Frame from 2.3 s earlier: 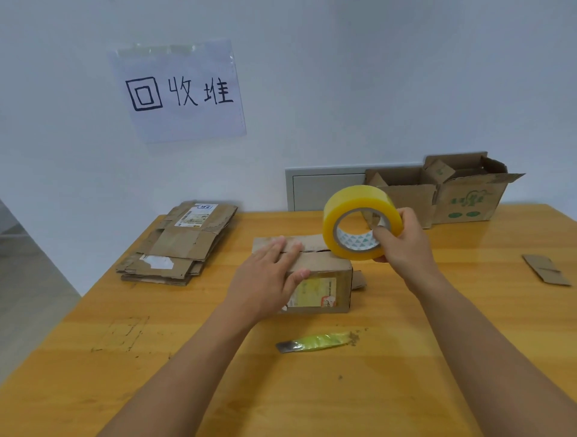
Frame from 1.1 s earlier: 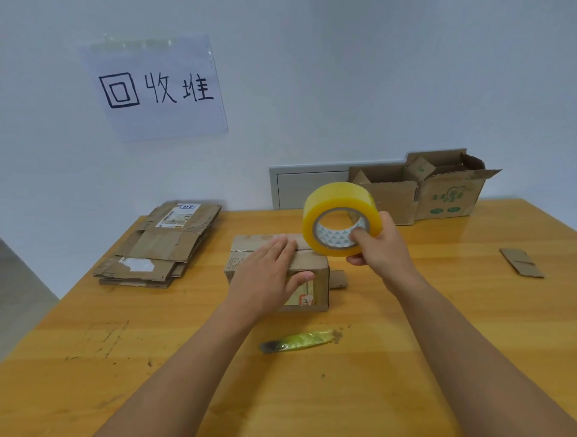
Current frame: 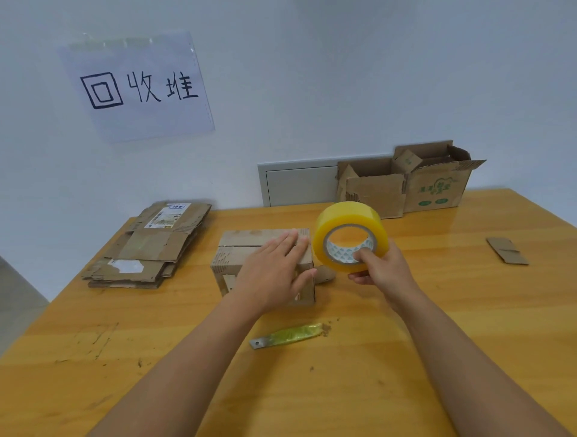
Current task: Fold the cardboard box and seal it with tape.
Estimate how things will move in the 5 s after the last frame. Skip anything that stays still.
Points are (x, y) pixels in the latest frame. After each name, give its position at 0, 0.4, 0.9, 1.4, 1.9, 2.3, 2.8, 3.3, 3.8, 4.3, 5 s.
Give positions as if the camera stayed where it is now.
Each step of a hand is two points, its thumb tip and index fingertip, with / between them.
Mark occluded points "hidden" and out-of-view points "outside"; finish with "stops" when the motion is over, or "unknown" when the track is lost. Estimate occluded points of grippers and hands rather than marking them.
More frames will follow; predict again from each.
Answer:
small brown cardboard box: (265, 267) (262, 261) (260, 254) (261, 254) (261, 254) (259, 253) (255, 252) (248, 254) stops
yellow roll of packing tape: (350, 237) (351, 252) (373, 250) (375, 254) (379, 253) (384, 253) (420, 252) (429, 251) (414, 249) stops
yellow-handled blade knife: (288, 336) (288, 336) (288, 336) (288, 336) (288, 336) (288, 336) (288, 336) (288, 336) (289, 335) (346, 263) (337, 232)
left hand: (316, 265)/(307, 227) (309, 267)/(308, 240) (309, 250)/(308, 222) (312, 254)/(311, 225) (312, 253)/(310, 226) (310, 252)/(308, 224) (305, 250)/(302, 224) (301, 251)/(298, 222) (300, 254)/(296, 222) (296, 255)/(296, 221) (297, 257)/(295, 232)
right hand: (357, 253)/(360, 244) (360, 263)/(367, 256) (385, 255)/(394, 239) (380, 265)/(394, 254) (389, 262)/(403, 250) (389, 262)/(412, 251) (431, 259)/(450, 258) (429, 253)/(464, 234) (294, 333)/(298, 324) (359, 276)/(349, 266) (324, 229)/(326, 230)

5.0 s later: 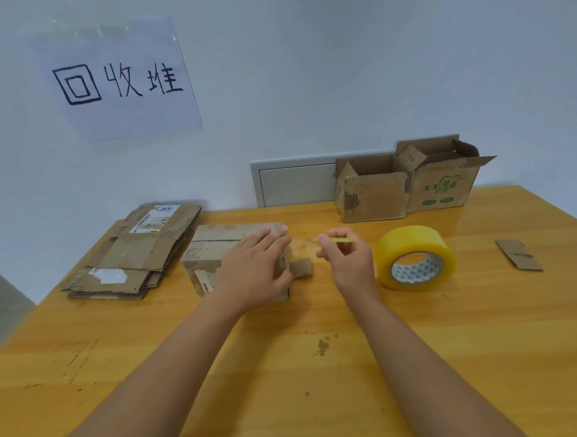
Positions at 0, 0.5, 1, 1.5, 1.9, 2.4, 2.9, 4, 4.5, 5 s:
small brown cardboard box: (236, 261) (236, 261) (234, 262) (233, 261) (233, 260) (233, 260) (234, 259) (232, 260) (232, 259) (225, 254)
yellow roll of packing tape: (414, 258) (414, 258) (376, 260) (365, 258) (378, 256) stops
yellow-handled blade knife: (334, 240) (347, 228) (366, 216) (348, 229) (331, 241) (310, 253) (309, 249) (310, 361) stops
left hand: (290, 267)/(289, 238) (290, 267)/(289, 237) (290, 265)/(290, 232) (285, 267)/(290, 232) (286, 265)/(288, 232) (286, 266)/(281, 228) (285, 266)/(283, 227) (286, 262)/(284, 222) (284, 264)/(283, 228) (275, 258)/(274, 224)
right hand: (320, 236)/(322, 237) (343, 230)/(336, 217) (366, 220)/(362, 207) (347, 235)/(342, 219) (323, 244)/(324, 228) (302, 255)/(306, 242) (303, 249)/(303, 240) (307, 282)/(304, 281) (299, 236)/(298, 245) (292, 250)/(292, 259)

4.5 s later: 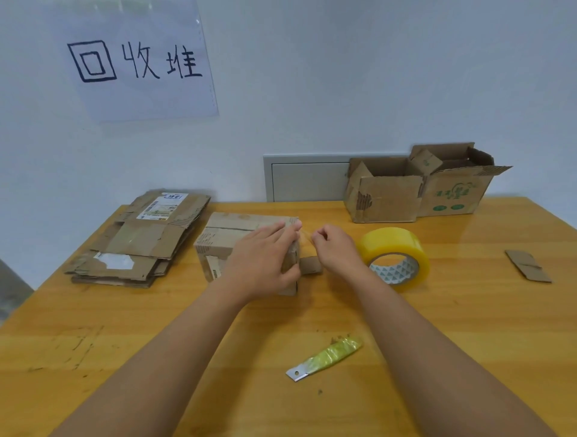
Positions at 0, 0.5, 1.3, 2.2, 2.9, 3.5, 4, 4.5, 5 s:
small brown cardboard box: (247, 252) (240, 246) (242, 241) (244, 241) (243, 232) (186, 261) (210, 306) (209, 308) (215, 305)
left hand: (300, 260)/(300, 224) (291, 254)/(291, 219) (295, 244)/(289, 213) (270, 243)/(272, 211) (210, 226)/(187, 210) (112, 223)/(118, 227) (194, 241)/(189, 226) (190, 346)/(194, 296) (195, 336)/(203, 301)
right hand: (314, 233)/(312, 242) (306, 247)/(306, 256) (293, 276)/(300, 251) (280, 234)/(291, 208) (273, 223)/(278, 211) (234, 263)/(247, 254) (208, 313)/(205, 290) (200, 330)/(207, 298) (211, 328)/(215, 297)

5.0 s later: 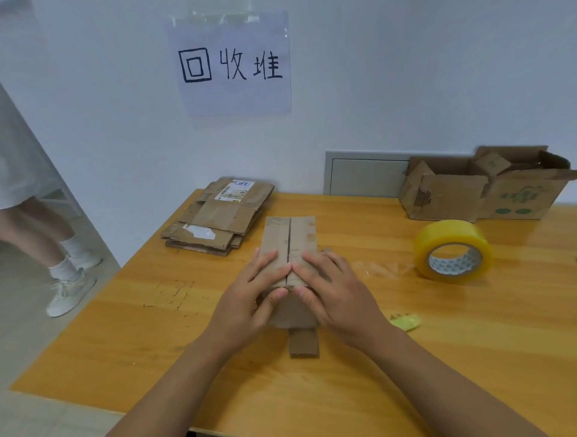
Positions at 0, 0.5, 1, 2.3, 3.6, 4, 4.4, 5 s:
small brown cardboard box: (289, 273) (290, 270) (290, 269) (301, 234) stops
yellow roll of packing tape: (453, 250) (453, 250) (453, 250) (455, 253) (449, 262) (449, 264) (448, 247) (386, 252)
left hand: (284, 289)/(288, 263) (284, 284)/(293, 262) (287, 285)/(292, 264) (360, 263)/(362, 263) (359, 263)/(357, 264) (346, 270)/(356, 271) (336, 245)/(336, 238) (269, 260)/(272, 258)
right hand: (299, 283)/(297, 263) (299, 281)/(294, 264) (303, 281)/(295, 262) (433, 231)/(452, 236) (441, 227)/(470, 242) (447, 235)/(463, 256) (460, 217)/(457, 235) (394, 227)/(392, 239)

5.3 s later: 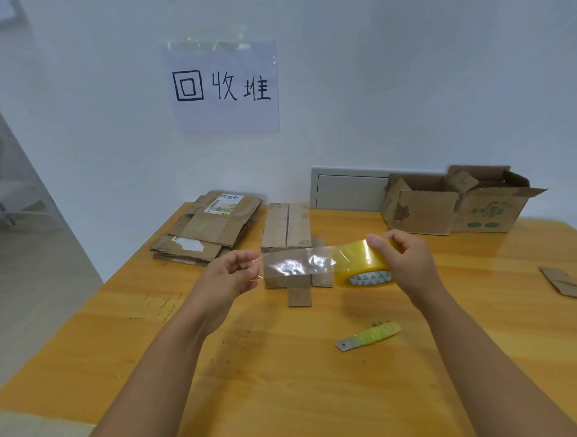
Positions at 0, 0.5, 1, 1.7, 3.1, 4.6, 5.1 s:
yellow roll of packing tape: (364, 263) (359, 251) (363, 252) (363, 260) (362, 267) (440, 273) (444, 270)
left hand: (254, 271)/(258, 257) (252, 236)/(248, 238) (261, 234)/(248, 237) (263, 239)/(255, 243) (300, 256)/(300, 245) (297, 249)/(295, 240) (293, 249)/(292, 243)
right hand: (369, 238)/(372, 253) (356, 223)/(365, 238) (357, 223)/(367, 239) (354, 230)/(371, 250) (370, 277)/(377, 261) (458, 276)/(465, 267) (378, 312)/(371, 286)

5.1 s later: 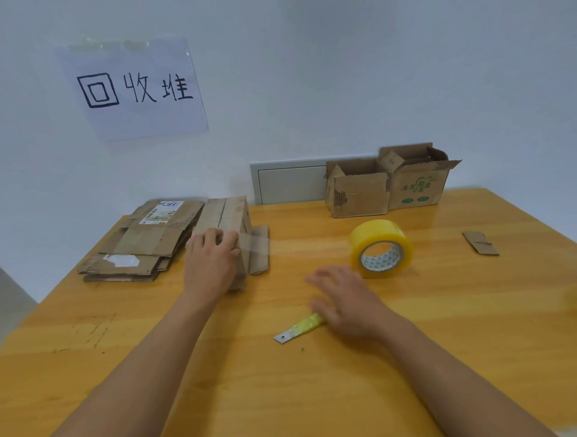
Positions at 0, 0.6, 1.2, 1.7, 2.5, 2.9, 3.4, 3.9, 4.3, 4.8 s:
yellow roll of packing tape: (380, 248) (380, 248) (333, 251) (319, 251) stops
yellow-handled blade knife: (305, 325) (308, 228) (325, 226) (292, 235) (275, 247) (263, 241) (259, 245) (254, 248) (253, 262) (275, 317)
left hand: (228, 250)/(228, 243) (230, 252)/(231, 240) (232, 252)/(233, 240) (227, 250)/(230, 240) (230, 251)/(230, 236) (229, 250)/(229, 236) (230, 251)/(230, 236) (229, 251)/(230, 235) (228, 254)/(229, 235) (224, 252)/(222, 233)
right hand: (312, 298)/(306, 274) (310, 237)/(299, 229) (320, 225)/(320, 213) (296, 232)/(285, 221) (252, 255)/(263, 240) (252, 244)/(251, 236) (248, 245)/(250, 232) (243, 249)/(248, 233) (242, 263)/(239, 251) (274, 330)/(270, 310)

